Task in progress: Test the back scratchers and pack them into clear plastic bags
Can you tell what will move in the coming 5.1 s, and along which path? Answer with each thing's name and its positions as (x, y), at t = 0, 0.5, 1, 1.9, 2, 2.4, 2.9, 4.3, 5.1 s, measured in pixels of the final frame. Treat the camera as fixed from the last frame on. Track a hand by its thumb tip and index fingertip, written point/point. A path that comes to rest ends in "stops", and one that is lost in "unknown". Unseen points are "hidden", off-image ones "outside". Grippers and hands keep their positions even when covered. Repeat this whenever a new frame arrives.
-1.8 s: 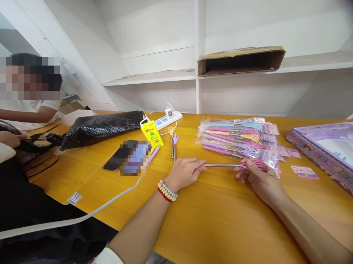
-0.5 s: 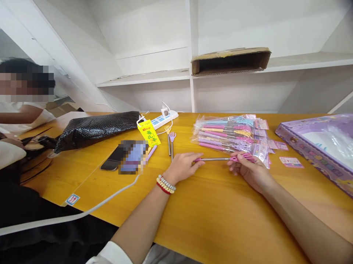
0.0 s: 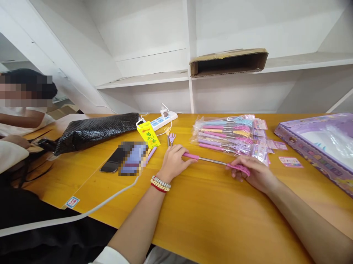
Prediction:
pink telescopic back scratcher: (212, 161) (211, 163) (211, 167) (213, 172) (213, 172) (211, 167) (213, 173) (215, 176) (215, 176)
left hand: (196, 160)/(189, 155) (199, 164)/(190, 159) (201, 169)/(194, 166) (210, 175)/(199, 173) (211, 175)/(199, 173) (203, 168)/(201, 164) (204, 178)/(205, 172) (207, 180)/(210, 177) (208, 180)/(209, 179)
right hand: (240, 161)/(233, 166) (229, 170)/(222, 165) (228, 171)/(224, 170) (224, 174)/(221, 175) (224, 174)/(221, 175) (226, 173)/(221, 168) (226, 176)/(223, 177) (223, 175)/(220, 181) (222, 175)/(220, 179)

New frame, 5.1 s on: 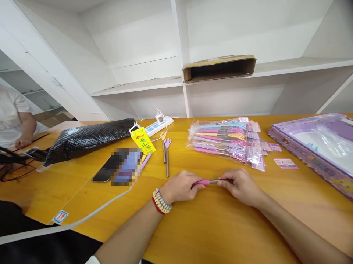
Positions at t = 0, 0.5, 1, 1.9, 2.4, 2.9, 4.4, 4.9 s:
pink telescopic back scratcher: (212, 182) (212, 176) (213, 176) (212, 177) (211, 176) (210, 177) (210, 171) (210, 177)
left hand: (204, 187)/(205, 185) (202, 178)/(198, 175) (199, 179)/(188, 179) (201, 179)/(197, 180) (204, 178)/(202, 179) (209, 180)/(201, 179) (204, 177)/(200, 174) (207, 179)/(203, 175)
right hand: (219, 181)/(217, 184) (222, 178)/(220, 178) (223, 177)/(222, 180) (221, 178)/(220, 181) (219, 178)/(220, 181) (217, 181)/(217, 182) (222, 173)/(224, 169) (220, 177)/(221, 178)

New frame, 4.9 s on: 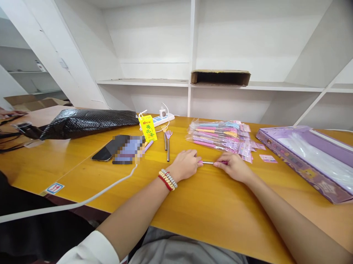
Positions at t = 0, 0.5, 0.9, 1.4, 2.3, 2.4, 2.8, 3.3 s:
pink telescopic back scratcher: (206, 163) (206, 161) (207, 159) (210, 153) (208, 156) (209, 154) (209, 156) (206, 155)
left hand: (203, 163)/(200, 162) (203, 161)/(201, 161) (207, 161)/(201, 159) (201, 153)/(188, 155) (195, 155)/(193, 155) (195, 153)/(193, 155) (196, 156)/(192, 159) (195, 156)/(193, 158)
right hand: (215, 162)/(215, 165) (216, 162)/(216, 162) (216, 161)/(214, 161) (223, 156)/(220, 154) (220, 158)/(220, 154) (222, 154)/(223, 150) (223, 153)/(224, 152) (219, 155)/(220, 154)

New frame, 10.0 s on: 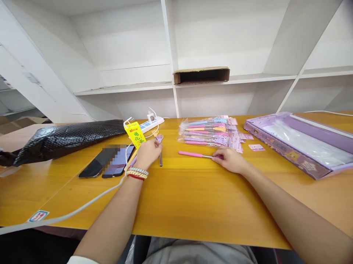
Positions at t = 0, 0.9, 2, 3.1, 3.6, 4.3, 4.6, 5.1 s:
pink telescopic back scratcher: (204, 156) (200, 157) (204, 151) (203, 149) (199, 151) (200, 156) (199, 160) (196, 159)
left hand: (162, 145)/(160, 146) (192, 159)/(188, 157) (199, 157)/(199, 159) (209, 161)/(205, 166) (205, 160)/(203, 165) (195, 159)/(194, 158) (194, 162)/(193, 160) (202, 163)/(197, 161)
right hand: (214, 158)/(214, 159) (211, 161)/(212, 162) (224, 138)/(220, 139) (190, 135)/(209, 137) (187, 135)/(203, 137) (213, 154)/(213, 155) (209, 163)/(209, 166) (207, 160)/(209, 158)

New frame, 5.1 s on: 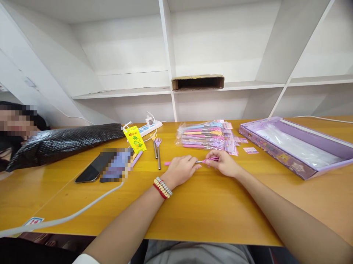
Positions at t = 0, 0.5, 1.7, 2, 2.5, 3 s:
pink telescopic back scratcher: (194, 162) (214, 139) (206, 142) (207, 140) (197, 144) (193, 153)
left hand: (199, 165)/(195, 164) (170, 147)/(169, 148) (149, 146)/(149, 147) (151, 144)/(151, 142) (170, 150)/(168, 145) (194, 156)/(195, 151)
right hand: (205, 162)/(206, 161) (270, 126)/(272, 126) unknown

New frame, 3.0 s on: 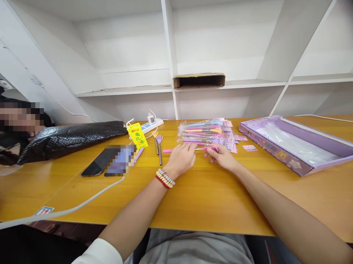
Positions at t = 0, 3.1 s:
pink telescopic back scratcher: (193, 149) (213, 142)
left hand: (194, 153)/(195, 147) (150, 143)/(151, 144)
right hand: (207, 149)/(202, 151) (312, 133)/(295, 135)

